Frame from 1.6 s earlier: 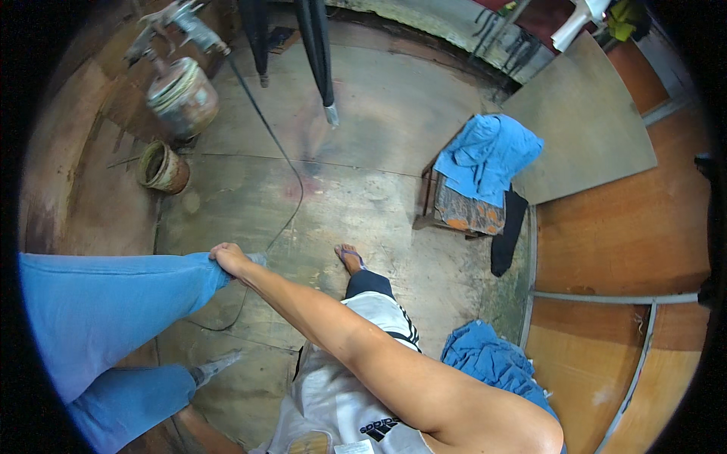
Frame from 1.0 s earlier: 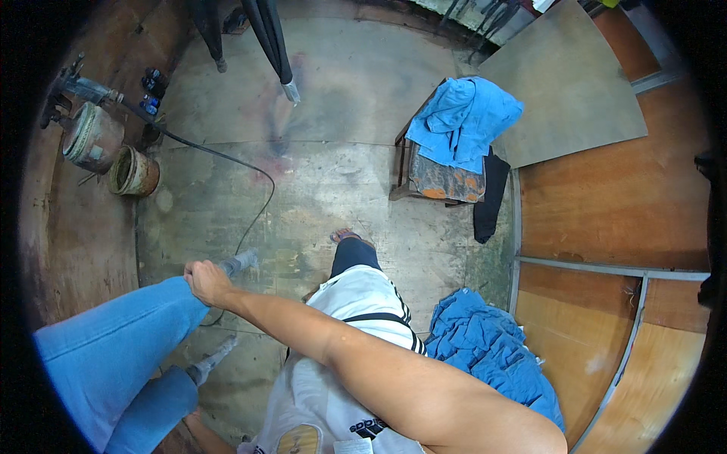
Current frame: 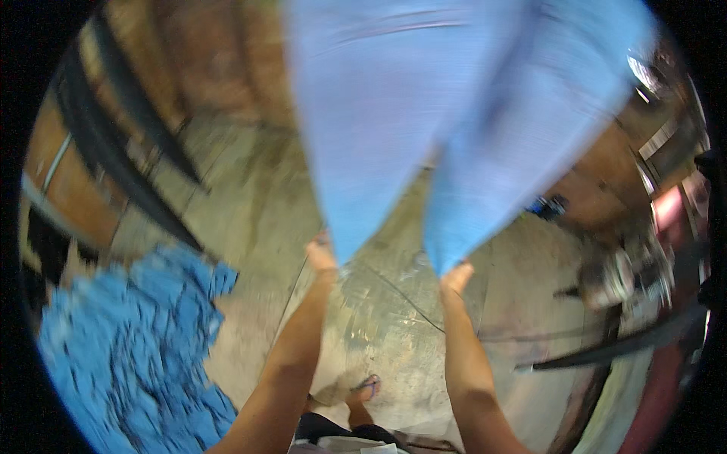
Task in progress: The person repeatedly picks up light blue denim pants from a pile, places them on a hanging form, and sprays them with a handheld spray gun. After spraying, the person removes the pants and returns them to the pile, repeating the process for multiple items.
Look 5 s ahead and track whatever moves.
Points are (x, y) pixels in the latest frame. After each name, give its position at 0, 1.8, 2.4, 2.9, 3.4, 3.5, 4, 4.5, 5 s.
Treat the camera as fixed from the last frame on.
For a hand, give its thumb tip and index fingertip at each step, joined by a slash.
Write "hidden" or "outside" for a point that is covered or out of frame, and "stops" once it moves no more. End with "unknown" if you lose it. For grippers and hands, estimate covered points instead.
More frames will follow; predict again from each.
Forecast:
light blue denim pants: (437, 102) (296, 389) (160, 413) hidden hidden hidden hidden hidden hidden
left hand: (328, 235)/(331, 236) (284, 425)/(280, 425) (116, 417)/(120, 413) unknown
right hand: (457, 256)/(452, 247) (318, 424)/(325, 426) (138, 351)/(150, 353) (130, 373)/(132, 368) (499, 414)/(495, 410) (488, 439)/(487, 435) outside outside outside

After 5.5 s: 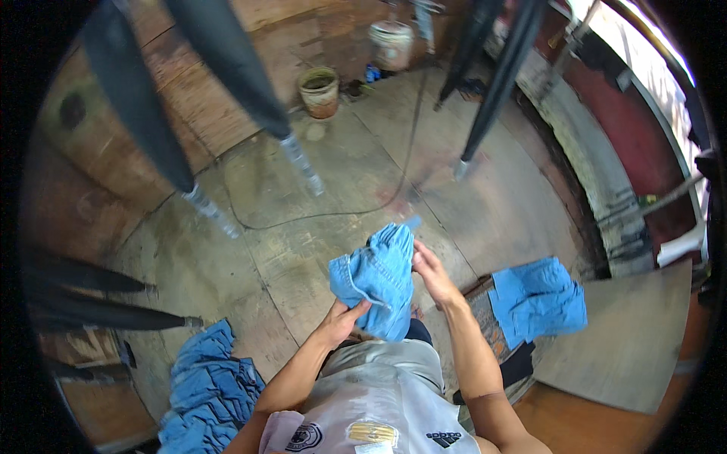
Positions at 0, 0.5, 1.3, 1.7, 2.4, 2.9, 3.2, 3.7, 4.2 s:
light blue denim pants: (378, 281) (277, 314) (383, 278) (350, 261) (314, 273) (341, 239) (276, 275) (240, 253) (215, 129)
black two-legged inflatable pants form: (187, 91) (187, 91) (187, 91) (187, 91) (187, 91) (187, 91) (265, 131) (207, 69) (171, 39)
left hand: (367, 299)/(371, 282) (227, 317)/(240, 298) (375, 273)/(363, 283) (329, 271)/(323, 272) (296, 308)/(296, 311) (316, 227)/(316, 235) (246, 288)/(253, 294) (193, 265)/(201, 274) (136, 116)/(141, 127)
right hand: (411, 259)/(408, 239) (306, 314)/(313, 302) (414, 259)/(417, 256) (370, 222)/(366, 218) (332, 288)/(328, 286) (336, 206)/(342, 210) (273, 237)/(276, 238) (253, 197)/(255, 199) (236, 35)/(245, 44)

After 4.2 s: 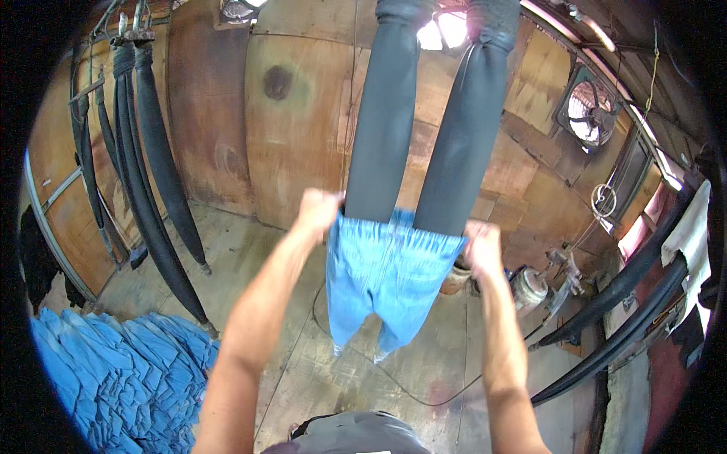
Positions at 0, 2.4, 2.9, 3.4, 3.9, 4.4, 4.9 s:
light blue denim pants: (386, 272) (488, 136) (479, 150) (502, 180) (485, 195) (477, 190) (474, 182)
metal spray gun with canister: (541, 284) hidden hidden (566, 271) (569, 277) (530, 345) (559, 278)
black two-legged inflatable pants form: (418, 170) (488, 138) (479, 150) (502, 180) (485, 195) (478, 185) (476, 177)
right hand: (463, 222)/(464, 239) (502, 48)/(509, 68) (539, 60)/(534, 71) (583, 279)/(592, 277) (587, 251)/(575, 251) (541, 315)/(541, 305) (581, 278)/(577, 254)

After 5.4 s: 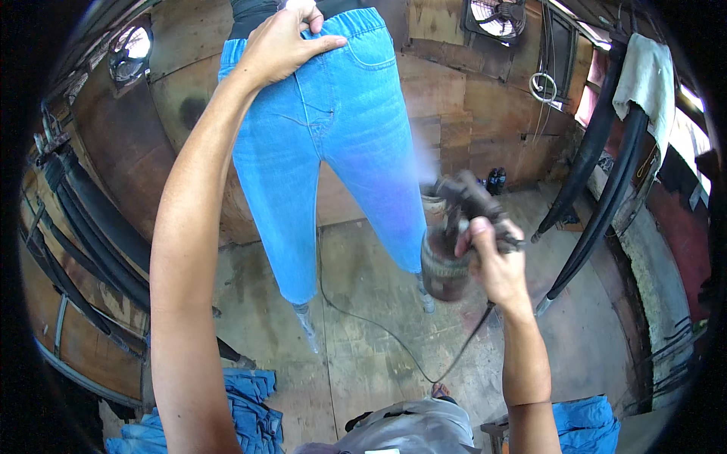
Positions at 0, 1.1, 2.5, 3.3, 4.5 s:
light blue denim pants: (324, 148) (326, 150) (318, 170) (332, 134) (315, 148)
metal spray gun with canister: (457, 238) (397, 290) (491, 230) (516, 193) (423, 236)
black two-legged inflatable pants form: (324, 142) (326, 150) (320, 163) (332, 128) (315, 143)
left hand: (341, 42)/(307, 36) (359, 37)/(344, 27) outside/(225, 4) (255, 14)/(265, 33) (285, 5)/(268, 25)
right hand: (475, 221)/(466, 201) (385, 260)/(387, 249) (497, 216)/(493, 184) (541, 184)/(523, 192) (451, 231)/(443, 189)

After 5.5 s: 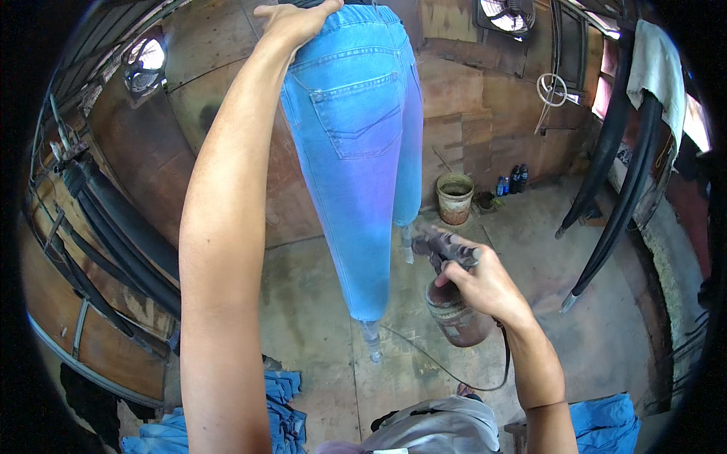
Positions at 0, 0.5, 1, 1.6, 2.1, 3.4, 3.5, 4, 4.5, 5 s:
light blue denim pants: (358, 148) (355, 134) (360, 125) (391, 106) (391, 106) (385, 130) (392, 132) (413, 131) (400, 136) (367, 156)
metal spray gun with canister: (454, 289) (448, 219) (473, 330) (556, 205) (540, 188) (545, 170) stops
black two-legged inflatable pants form: (358, 142) (355, 128) (357, 100) (388, 84) (388, 84) (374, 101) (382, 102) (401, 98) (388, 121) (366, 147)
thin wire hook: (545, 108) (545, 108) (545, 108) (545, 108) (549, 88) hidden hidden hidden hidden hidden
left hand: (333, 0)/(251, 16) (314, 12)/(285, 38) outside (546, 52)/(518, 56) (560, 116)/(551, 127) (332, 273)/(336, 281) (333, 272)/(334, 273) (338, 246)/(342, 250) (350, 273)/(354, 277) (339, 305)/(344, 307)
right hand: (455, 263)/(437, 228) (477, 202)/(457, 192) (470, 314)/(461, 304) (564, 202)/(552, 169) (545, 169)/(537, 173) (448, 227)/(439, 233) (454, 232)/(444, 234) (481, 261)/(474, 262) (475, 257)/(469, 256) (461, 267)/(459, 274)

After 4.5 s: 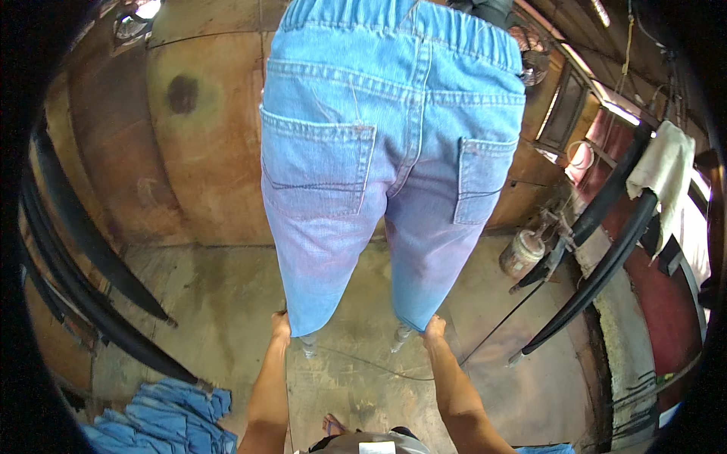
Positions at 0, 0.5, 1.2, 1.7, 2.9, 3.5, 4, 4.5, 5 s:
light blue denim pants: (381, 170) (336, 181) (389, 236) (424, 360) outside hidden hidden hidden hidden
black two-legged inflatable pants form: (381, 159) (345, 185) (342, 288) hidden (323, 293) stops
left hand: (291, 309)/(295, 312) (275, 342)/(279, 344) (311, 314)/(315, 322) (331, 407)/(335, 414) outside unknown
right hand: (429, 315)/(422, 313) (411, 322)/(408, 328) (402, 306)/(401, 304) (402, 414)/(405, 418) outside unknown

